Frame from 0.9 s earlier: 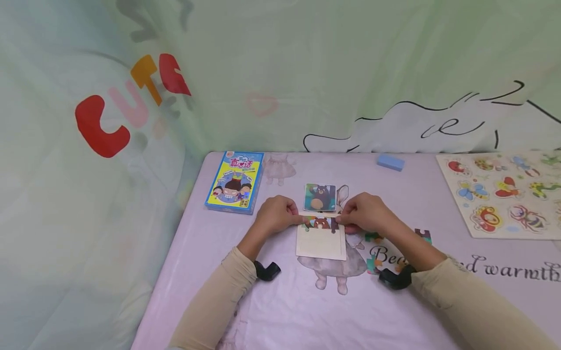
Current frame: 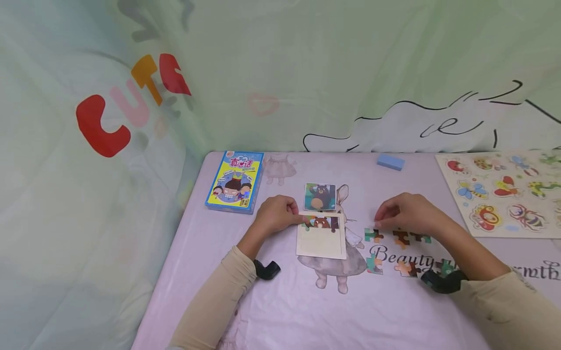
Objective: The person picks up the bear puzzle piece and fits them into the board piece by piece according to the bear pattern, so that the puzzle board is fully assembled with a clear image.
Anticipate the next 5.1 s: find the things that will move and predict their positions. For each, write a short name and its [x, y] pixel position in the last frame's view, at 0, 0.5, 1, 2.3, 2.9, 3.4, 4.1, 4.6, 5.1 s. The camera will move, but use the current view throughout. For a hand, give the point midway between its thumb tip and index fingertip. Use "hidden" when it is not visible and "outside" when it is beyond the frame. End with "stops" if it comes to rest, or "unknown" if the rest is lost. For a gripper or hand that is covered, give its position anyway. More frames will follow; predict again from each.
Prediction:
green and teal jigsaw piece: [373, 235] [373, 235] [373, 234] [366, 232] [340, 235] [325, 232] [311, 233] stops
right hand: [386, 224] [387, 230] [387, 233] [382, 229] [359, 231] [345, 229] [330, 229] stops

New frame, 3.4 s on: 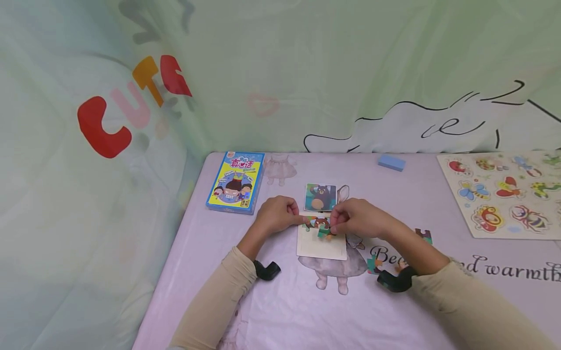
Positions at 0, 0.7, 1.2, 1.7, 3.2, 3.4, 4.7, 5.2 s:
green and teal jigsaw piece: [325, 232] [311, 233] stops
right hand: [345, 229] [330, 230] stops

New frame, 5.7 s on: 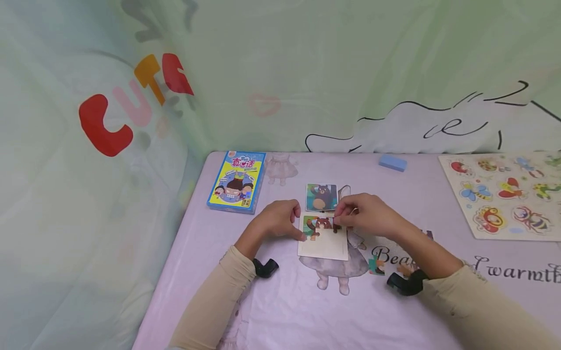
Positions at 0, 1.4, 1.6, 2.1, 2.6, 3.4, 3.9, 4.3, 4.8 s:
brown and orange bear jigsaw piece: hidden [403, 239] [404, 239] [404, 239] [387, 234] [346, 230] [335, 232] [327, 231] [322, 230]
right hand: [349, 221] [413, 235] [412, 236] [412, 234] [396, 226] [359, 223] [349, 223] [342, 223] [339, 225]

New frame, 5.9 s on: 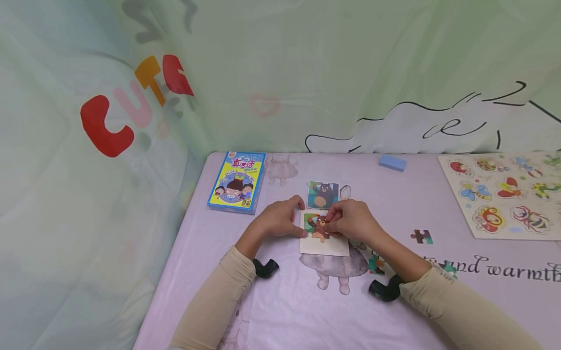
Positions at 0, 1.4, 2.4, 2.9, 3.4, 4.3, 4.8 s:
right hand: [340, 225] [343, 230] [344, 226] [343, 223] [343, 226] [376, 220] [413, 219]

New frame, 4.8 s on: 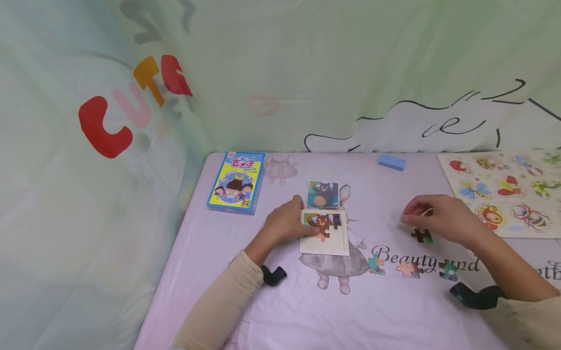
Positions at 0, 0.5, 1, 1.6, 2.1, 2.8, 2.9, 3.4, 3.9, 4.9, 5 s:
dark brown and teal jigsaw piece: [422, 235] [422, 235] [422, 235] [421, 234] [422, 235] [403, 230] [399, 230] [377, 227] [360, 228] [339, 230] [339, 231]
right hand: [413, 219] [427, 227] [433, 233] [435, 235] [435, 234] [414, 229] [410, 229] [388, 224] [374, 224] [355, 226] [354, 226]

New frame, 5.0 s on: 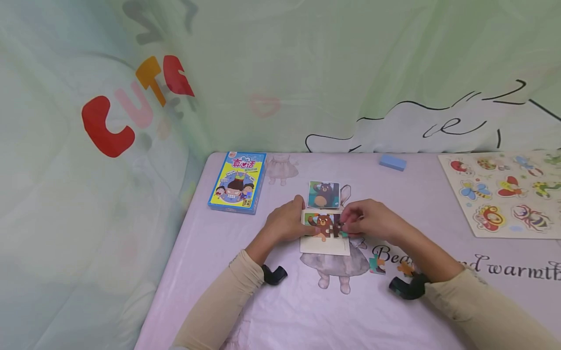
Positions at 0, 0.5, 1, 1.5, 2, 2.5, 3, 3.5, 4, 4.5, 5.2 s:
left hand: [324, 221] [324, 221] [324, 220] [331, 224] [338, 227] stops

